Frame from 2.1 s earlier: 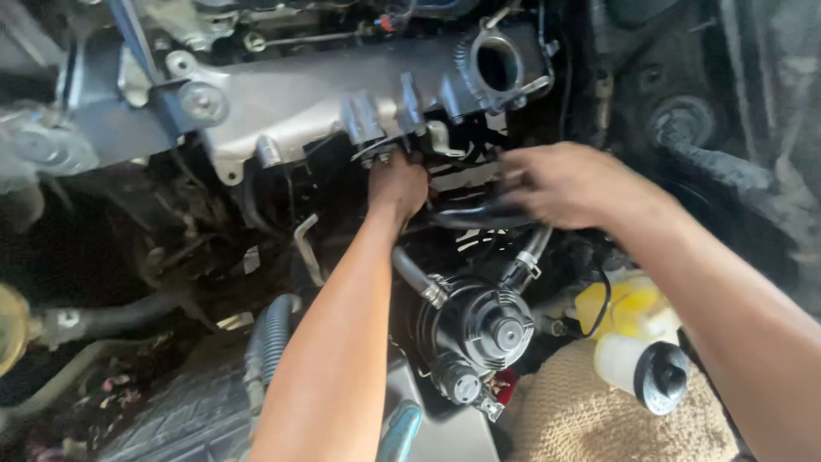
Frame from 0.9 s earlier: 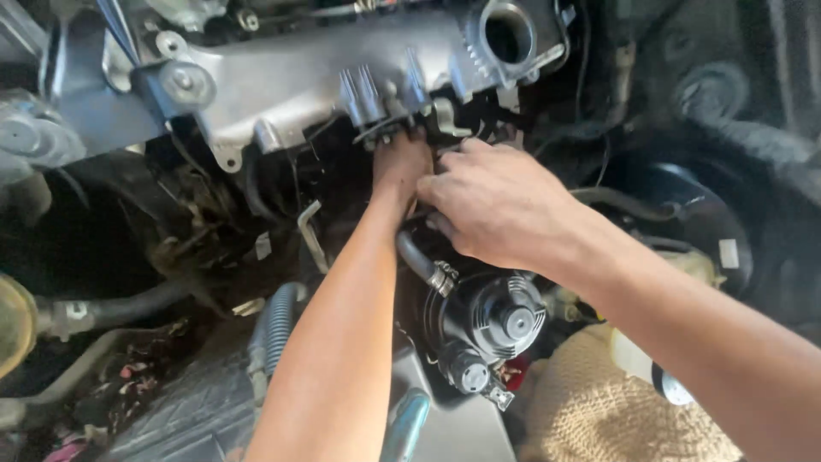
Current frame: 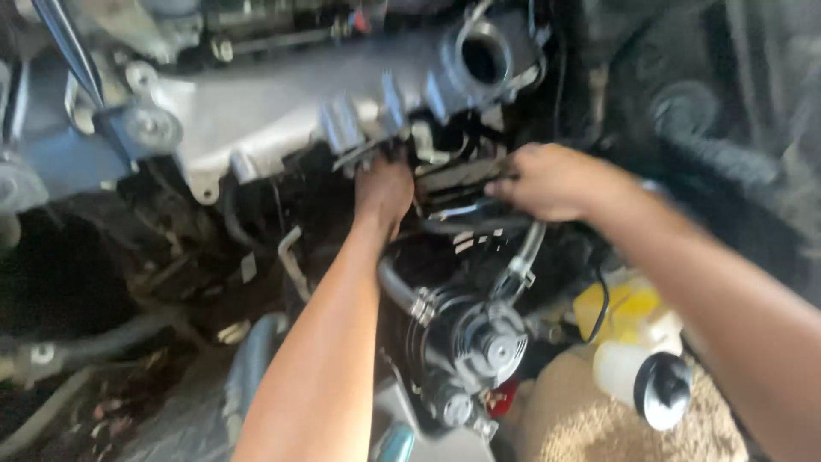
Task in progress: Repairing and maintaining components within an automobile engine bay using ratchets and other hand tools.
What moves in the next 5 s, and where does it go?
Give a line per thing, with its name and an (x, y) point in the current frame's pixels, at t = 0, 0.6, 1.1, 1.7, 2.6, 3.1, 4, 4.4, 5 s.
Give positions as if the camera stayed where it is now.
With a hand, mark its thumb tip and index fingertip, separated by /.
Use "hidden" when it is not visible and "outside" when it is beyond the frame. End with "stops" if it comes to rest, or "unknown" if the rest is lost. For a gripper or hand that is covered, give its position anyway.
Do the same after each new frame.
chrome ratchet wrench with socket extension: (459, 209) (425, 211) (463, 217) (429, 218) (432, 214) (465, 207) (420, 212) (434, 222) (452, 217)
left hand: (402, 164)/(401, 149) (401, 157)/(405, 139) (401, 169)/(398, 144) (399, 172)/(398, 146) (405, 155)/(405, 142) (406, 162)/(403, 153) (406, 165)/(403, 170) (405, 147)/(391, 137) (397, 175)/(395, 177)
right hand: (486, 189)/(507, 185) (441, 220)/(448, 209) (511, 204)/(499, 193) (435, 233)/(432, 217) (462, 214)/(460, 199) (518, 202)/(502, 173) (446, 238)/(452, 199) (451, 243)/(467, 216) (491, 206)/(474, 167)

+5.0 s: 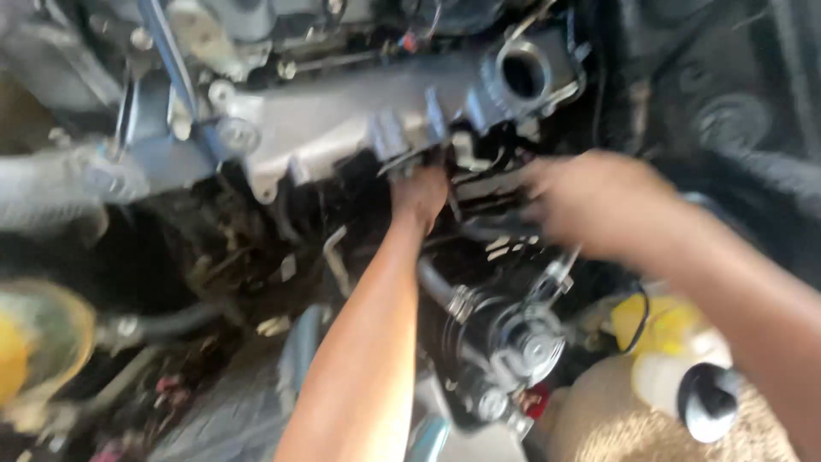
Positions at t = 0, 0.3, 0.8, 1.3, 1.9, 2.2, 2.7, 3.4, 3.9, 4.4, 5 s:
chrome ratchet wrench with socket extension: (490, 223) (460, 213) (463, 217) (514, 212) (463, 225) (461, 218) (499, 233) (446, 215) (440, 229) (490, 228) (443, 225)
left hand: (437, 181)/(434, 184) (452, 166)/(448, 147) (444, 153)/(441, 136) (456, 142)/(440, 134) (444, 148)/(437, 147) (441, 172)/(444, 157) (444, 163)/(426, 147) (441, 176)/(441, 161) (434, 179)/(438, 179) (437, 186)/(434, 179) (428, 174)/(428, 178)
right hand: (531, 212)/(516, 175) (499, 264)/(500, 256) (495, 242)/(499, 233) (566, 212)/(552, 207) (496, 238)/(486, 235) (462, 260)/(477, 253) (529, 222)/(524, 209) (413, 245)/(419, 233) (434, 225)/(447, 214) (486, 189)/(495, 184) (426, 225)/(447, 228)

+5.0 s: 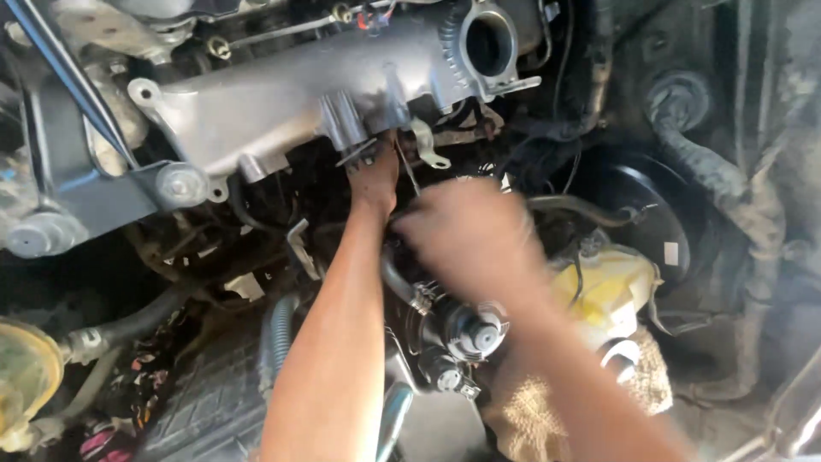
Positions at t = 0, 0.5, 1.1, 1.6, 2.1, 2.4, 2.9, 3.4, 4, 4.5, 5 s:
chrome ratchet wrench with socket extension: (414, 195) (462, 190) (454, 199) (410, 192) (450, 202) (425, 196) (471, 192) (409, 204) (465, 195) (418, 188) (444, 202)
left hand: (393, 126)/(392, 126) (390, 108)/(376, 103) (402, 111)/(404, 114) (405, 107)/(408, 105) (413, 108)/(410, 98) (411, 100)/(409, 106) (410, 100)/(415, 116) (407, 101)/(411, 119) (394, 100)/(398, 104) (400, 104)/(397, 90) (404, 111)/(399, 93)
right hand: (405, 225)/(424, 220) (494, 206)/(488, 193) (489, 197)/(506, 169) (407, 252)/(421, 230) (482, 242)/(471, 214) (446, 243)/(436, 217) (508, 215)/(508, 197) (455, 228)/(440, 202) (486, 208)/(490, 190) (441, 224)/(471, 210) (476, 231)/(474, 206)

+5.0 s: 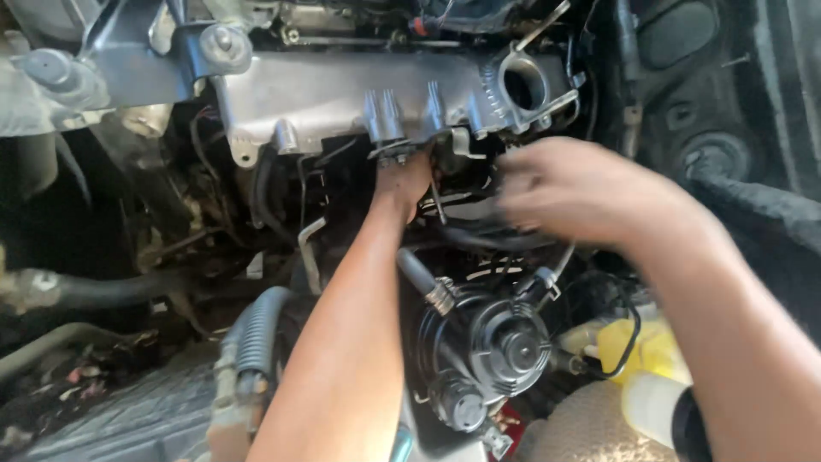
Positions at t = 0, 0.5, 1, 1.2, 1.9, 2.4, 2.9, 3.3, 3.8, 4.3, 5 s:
chrome ratchet wrench with socket extension: (472, 226) (480, 211) (449, 210) (489, 206) (474, 201) (469, 225) (484, 206) (479, 209) (494, 222) (566, 206) outside
left hand: (437, 150)/(434, 138) (429, 137)/(415, 136) (430, 133)/(419, 131) (427, 134)/(422, 139) (430, 147)/(436, 158) (424, 147)/(434, 151) (437, 145)/(419, 149) (422, 167)/(400, 171) outside outside (72, 361)/(147, 352)
right hand: (511, 214)/(508, 194) (525, 202)/(532, 174) (483, 217)/(481, 183) (548, 195)/(561, 187) (539, 192)/(529, 185) (517, 200)/(506, 198) (524, 211)/(543, 200) (500, 225)/(514, 207) (520, 218)/(535, 199) (609, 220)/(628, 230) unknown

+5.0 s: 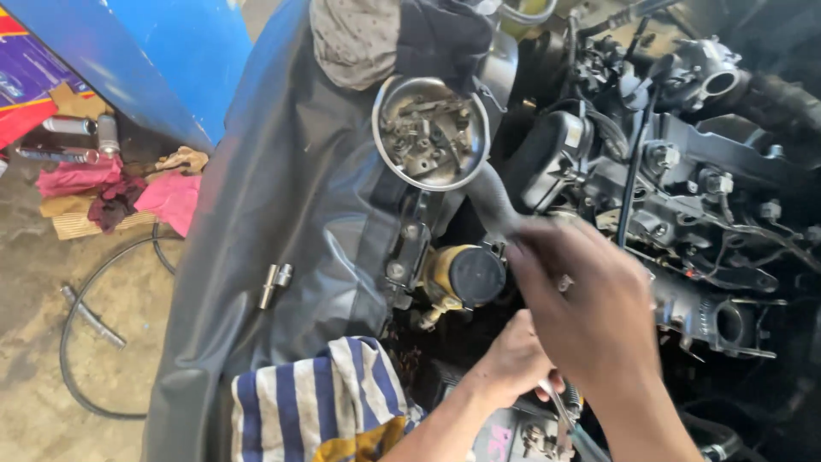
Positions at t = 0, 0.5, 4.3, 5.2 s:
chrome ratchet wrench with socket extension: (554, 398) (622, 296) hidden hidden
left hand: (575, 341)/(583, 352) (586, 353)/(572, 330) unknown
right hand: (514, 247)/(520, 230) (391, 115)/(404, 105) (697, 349)/(693, 340) (681, 372)/(678, 367)

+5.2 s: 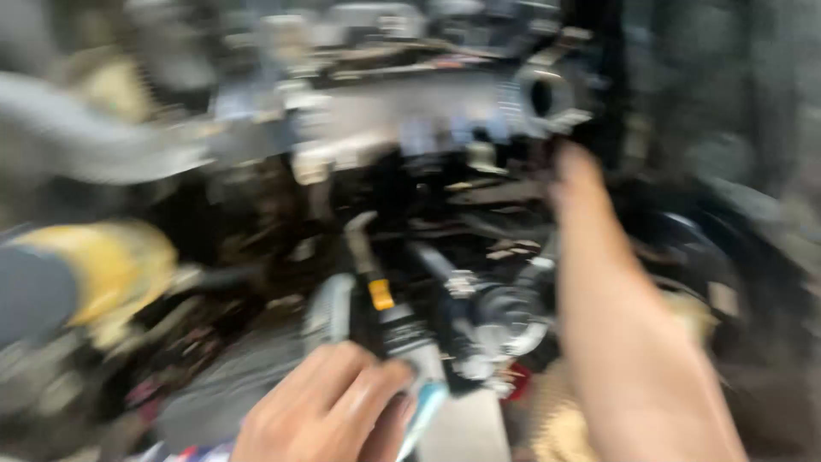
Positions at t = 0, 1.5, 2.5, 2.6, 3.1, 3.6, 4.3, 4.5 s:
left hand: (411, 410)/(405, 391) (508, 149)/(508, 140) (505, 142)/(503, 134) (505, 144)/(503, 136) (508, 144)/(509, 139) (501, 149)/(505, 149) (505, 171)/(503, 178) (515, 196)/(511, 182)
right hand: (559, 146)/(555, 142) (537, 147)/(533, 145) (535, 153)/(529, 151) (538, 150)/(529, 150) (537, 145)/(529, 147) (542, 144)/(521, 154) (536, 151)/(523, 155) (539, 147)/(524, 141)

